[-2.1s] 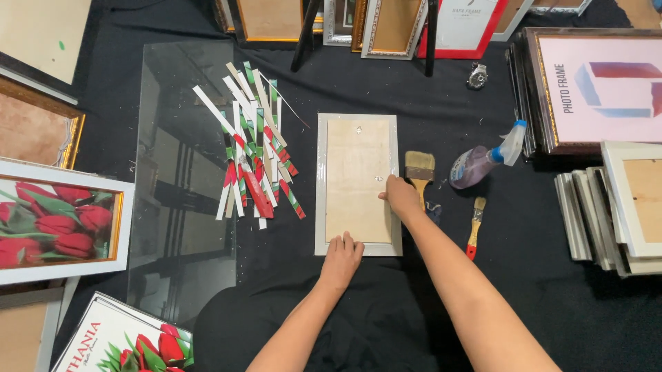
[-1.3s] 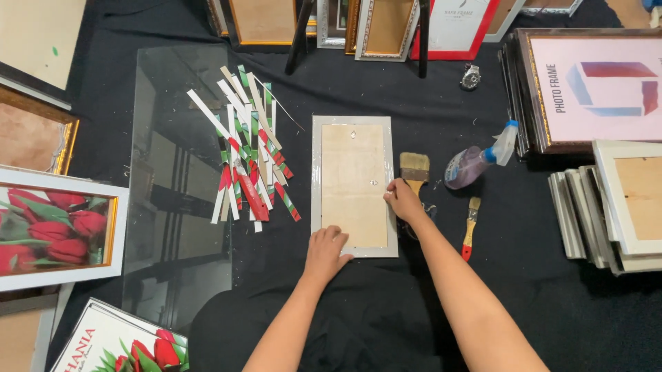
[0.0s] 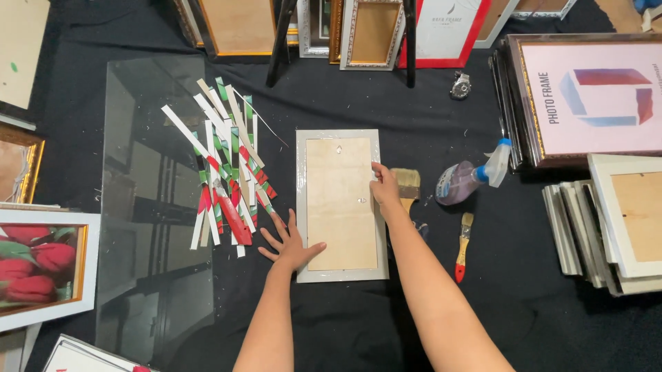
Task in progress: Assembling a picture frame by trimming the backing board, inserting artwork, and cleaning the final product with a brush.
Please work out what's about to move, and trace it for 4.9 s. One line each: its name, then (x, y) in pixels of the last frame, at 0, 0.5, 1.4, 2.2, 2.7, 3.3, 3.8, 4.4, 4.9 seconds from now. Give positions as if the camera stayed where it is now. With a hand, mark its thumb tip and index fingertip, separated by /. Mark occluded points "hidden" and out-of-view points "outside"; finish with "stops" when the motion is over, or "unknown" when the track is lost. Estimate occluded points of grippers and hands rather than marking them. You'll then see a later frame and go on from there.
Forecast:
right hand: (373, 185)/(373, 165) (370, 182)/(370, 166) (375, 166)/(371, 156) (370, 163)/(371, 156) (372, 162)/(379, 157) (371, 162)/(377, 160) (370, 159)/(374, 164) (371, 178)/(374, 177) (366, 181)/(371, 169)

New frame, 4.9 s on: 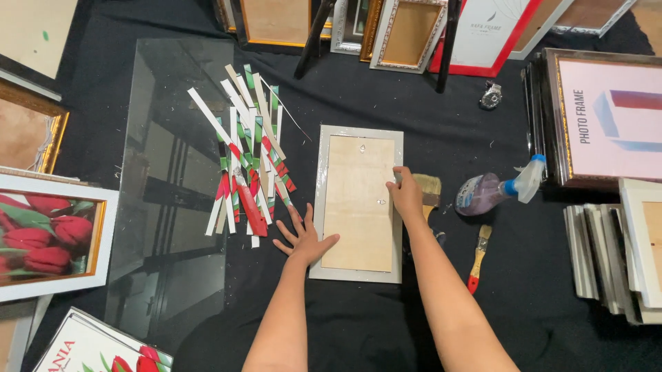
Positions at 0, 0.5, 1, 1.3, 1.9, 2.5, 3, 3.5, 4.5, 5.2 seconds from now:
right hand: (388, 184)/(393, 172) (400, 165)/(396, 160) (392, 169)/(392, 164) (395, 167)/(403, 162) (394, 166)/(402, 164) (394, 165)/(401, 163) (392, 176)/(395, 173) (392, 178)/(394, 173) (342, 174)/(342, 156) (354, 232)/(350, 211)

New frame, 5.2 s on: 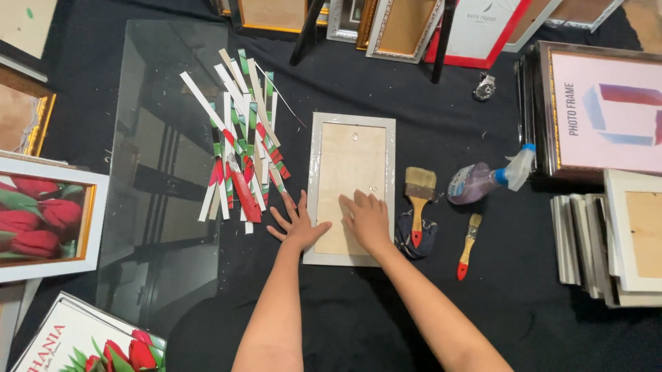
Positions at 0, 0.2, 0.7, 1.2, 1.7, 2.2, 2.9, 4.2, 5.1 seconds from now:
wide paintbrush with red-tipped handle: (419, 197) (419, 197) (422, 203) (425, 197) (383, 207) (383, 200) (384, 201) (386, 271) (400, 246)
left hand: (332, 223)/(303, 192) (330, 223)/(303, 192) (328, 226)/(311, 195) (331, 246)/(320, 218) (353, 231)/(345, 191) (344, 235)/(352, 188) (338, 233)/(350, 190) (332, 226)/(349, 190) (334, 254)/(348, 213)
right hand: (346, 218)/(342, 198) (346, 226)/(343, 204) (424, 222)/(419, 213) (417, 206)/(415, 190) (382, 172)/(384, 172) (380, 163)/(379, 171) (382, 169)/(387, 170) (381, 225)/(388, 233) (384, 231)/(382, 223)

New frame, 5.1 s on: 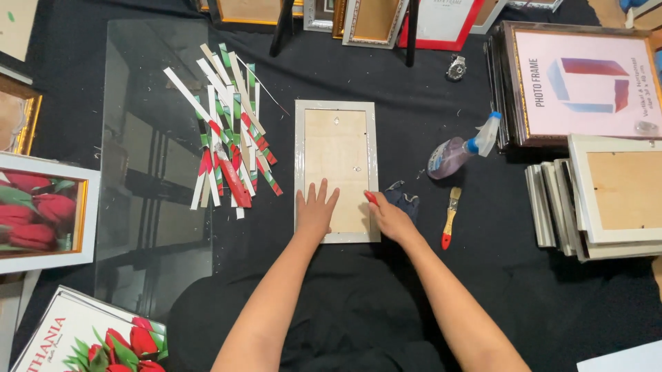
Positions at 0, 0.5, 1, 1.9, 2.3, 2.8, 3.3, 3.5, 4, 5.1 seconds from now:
wide paintbrush with red-tipped handle: (385, 212) (394, 237) (381, 231) (360, 203) (341, 163) (339, 161) (383, 125) (383, 123) (389, 142) (395, 176)
left hand: (326, 230)/(337, 191) (325, 241)/(336, 196) (321, 223)/(324, 193) (302, 199)/(307, 191) (307, 174)/(302, 152) (319, 168)/(306, 146) (311, 186)/(322, 145) (310, 186)/(322, 146) (309, 183)/(322, 143) (317, 223)/(287, 204)
right hand: (370, 202)/(369, 196) (347, 241)/(351, 230) (336, 214)/(343, 214) (312, 188)/(319, 190) (303, 142)/(309, 142) (295, 145)/(309, 144) (344, 103)/(348, 110) (343, 102)/(347, 110) (363, 111)/(365, 114) (387, 182)/(401, 168)

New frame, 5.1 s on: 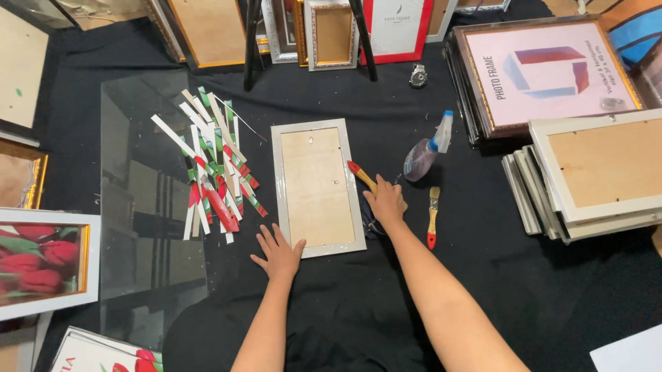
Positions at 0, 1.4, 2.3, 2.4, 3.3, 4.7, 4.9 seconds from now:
wide paintbrush with red-tipped handle: (372, 185) (291, 177) (318, 114) (278, 132) (334, 178) (306, 228) (360, 161)
left hand: (303, 238)/(274, 224) (302, 226)/(259, 211) (301, 227)/(258, 211) (302, 230)/(259, 212) (295, 223)/(260, 211) (276, 212)/(258, 213) (291, 216)/(259, 211)
right hand: (365, 191)/(378, 177) (293, 184)/(290, 179) (320, 114)/(320, 114) (280, 136)/(278, 138) (339, 179)/(340, 177) (308, 229)/(310, 226) (362, 168)/(359, 167)

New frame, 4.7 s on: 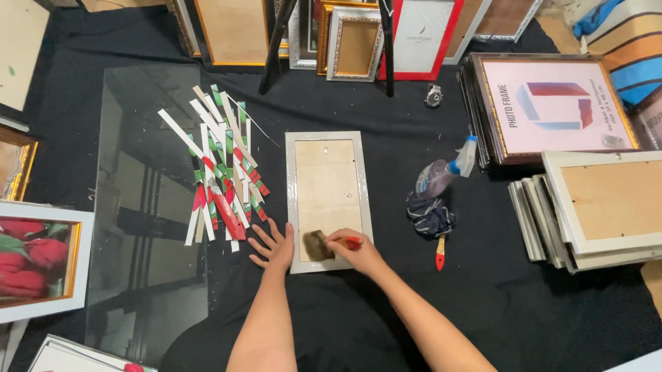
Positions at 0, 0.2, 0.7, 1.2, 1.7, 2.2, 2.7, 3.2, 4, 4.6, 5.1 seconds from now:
wood-patterned picture frame with grey back: (328, 200) (328, 200) (328, 200) (328, 200) (328, 200) (328, 200) (328, 200) (320, 192) (352, 181) (316, 194) (320, 198)
wide paintbrush with red-tipped handle: (329, 244) (389, 180) (344, 136) (359, 177) (329, 261) (397, 223) stops
left hand: (290, 223)/(269, 222) (305, 228)/(270, 220) (314, 238)/(269, 219) (297, 224)/(271, 221) (288, 223)/(268, 220) (289, 223)/(268, 220) (296, 231)/(283, 219) (293, 224)/(284, 217) (369, 195)/(352, 189) (286, 209)/(283, 199) (289, 213)/(287, 213)
right hand: (326, 243)/(328, 240) (384, 184)/(382, 183) (345, 133)/(346, 131) (357, 176)/(358, 176) (332, 262)/(329, 262) (397, 245)/(392, 236) (359, 245)/(369, 238) (341, 229)/(352, 210) (339, 232)/(346, 203) (362, 231)/(359, 230) (361, 243)/(363, 229)

